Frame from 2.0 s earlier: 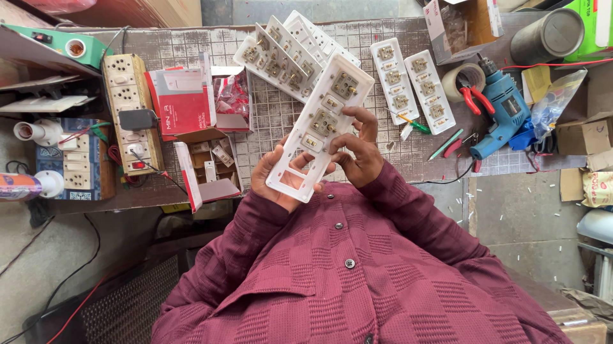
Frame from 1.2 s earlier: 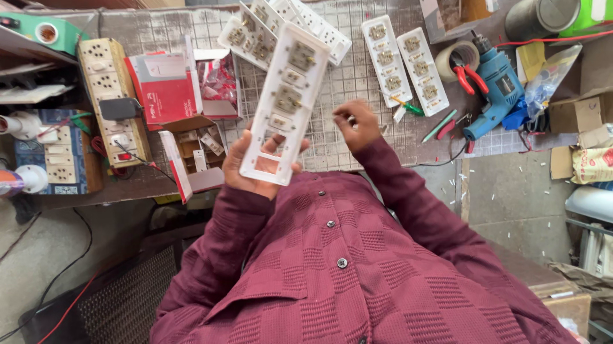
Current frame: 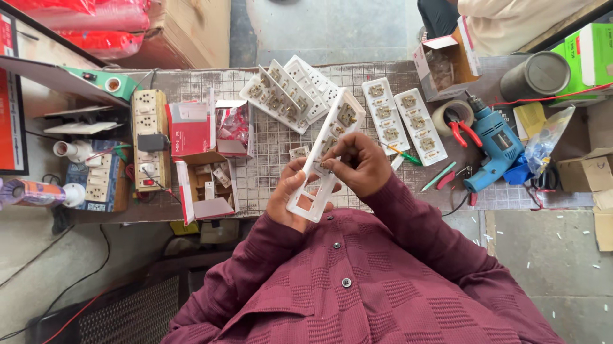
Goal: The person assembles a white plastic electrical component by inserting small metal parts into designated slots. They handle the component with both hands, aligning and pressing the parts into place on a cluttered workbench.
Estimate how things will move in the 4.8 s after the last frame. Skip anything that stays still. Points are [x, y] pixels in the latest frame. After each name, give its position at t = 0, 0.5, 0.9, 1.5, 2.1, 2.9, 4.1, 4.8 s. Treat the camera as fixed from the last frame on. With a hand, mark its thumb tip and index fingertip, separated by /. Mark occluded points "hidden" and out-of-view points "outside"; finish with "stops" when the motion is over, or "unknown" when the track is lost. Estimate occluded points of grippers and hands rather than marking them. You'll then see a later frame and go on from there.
white switchboard panel: [327, 154] [332, 156] [340, 162] [341, 165] [340, 166] [342, 165] [343, 166] [275, 170]
left hand: [297, 175]/[311, 160] [307, 174]/[316, 160] [304, 173]/[324, 159] [307, 179]/[323, 165] [307, 180]/[324, 167] [308, 178]/[325, 166] [310, 179]/[328, 166] [271, 211]/[289, 178]
right hand: [332, 163]/[340, 154] [329, 163]/[338, 154] [349, 169]/[336, 166] [344, 174]/[339, 172] [347, 175]/[338, 171] [350, 174]/[341, 173] [350, 174]/[339, 171] [395, 171]/[395, 168]

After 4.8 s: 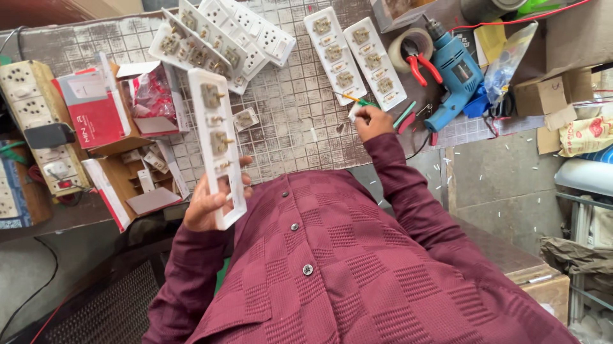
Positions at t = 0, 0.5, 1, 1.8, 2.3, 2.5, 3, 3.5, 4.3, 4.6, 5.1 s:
white switchboard panel: [217, 145] [253, 145] [281, 126] [220, 132] [242, 116] [270, 97] [269, 98] [268, 94] [228, 91] [233, 96] [245, 87]
white square socket module: [245, 119] [245, 119] [245, 119] [258, 110] [297, 104] [286, 128] [281, 137] [275, 139] [240, 133] [247, 137] [257, 132]
small white switch module: [354, 113] [356, 109] [285, 159] [306, 103] [306, 103] [306, 103] [306, 103] [306, 103] [306, 103] [306, 103] hidden
left hand: [221, 196]/[238, 150] [257, 181]/[243, 142] [248, 147]/[265, 125] [198, 165]/[204, 137] [216, 141]/[227, 119] [234, 124]/[253, 101] [262, 130]/[250, 101] [260, 128]/[245, 99] [233, 133]/[211, 98] [231, 139]/[214, 107] [250, 131]/[221, 99]
right hand: [355, 116]/[355, 112] [346, 112]/[368, 102] [296, 168]/[292, 148] [260, 115]/[255, 112] [306, 117]/[308, 101] [292, 148]/[296, 134] [286, 154]/[281, 138] [282, 129]/[289, 89] [268, 101]/[265, 101] [264, 102]/[257, 97] [277, 131]/[270, 129]

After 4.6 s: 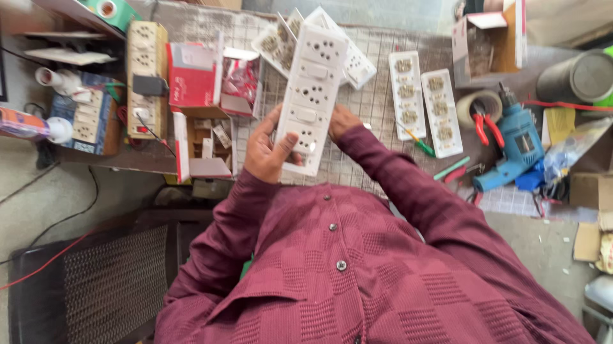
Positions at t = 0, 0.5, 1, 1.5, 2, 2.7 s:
white switchboard panel: [310, 99] [324, 95] [336, 86] [319, 103] [340, 116] [350, 116]
white square socket module: [304, 140] [314, 139] [324, 130] [304, 139] [325, 148] [332, 147]
left hand: [296, 135]/[289, 105] [315, 133]/[298, 99] [318, 129]/[303, 93] [287, 125]/[293, 105] [307, 132]/[316, 116] [317, 131]/[327, 117]
right hand: [324, 117]/[320, 110] [336, 142]/[330, 138] [338, 132]/[345, 117] [321, 106]/[313, 100] [361, 137]/[361, 128] [332, 154]/[323, 144]

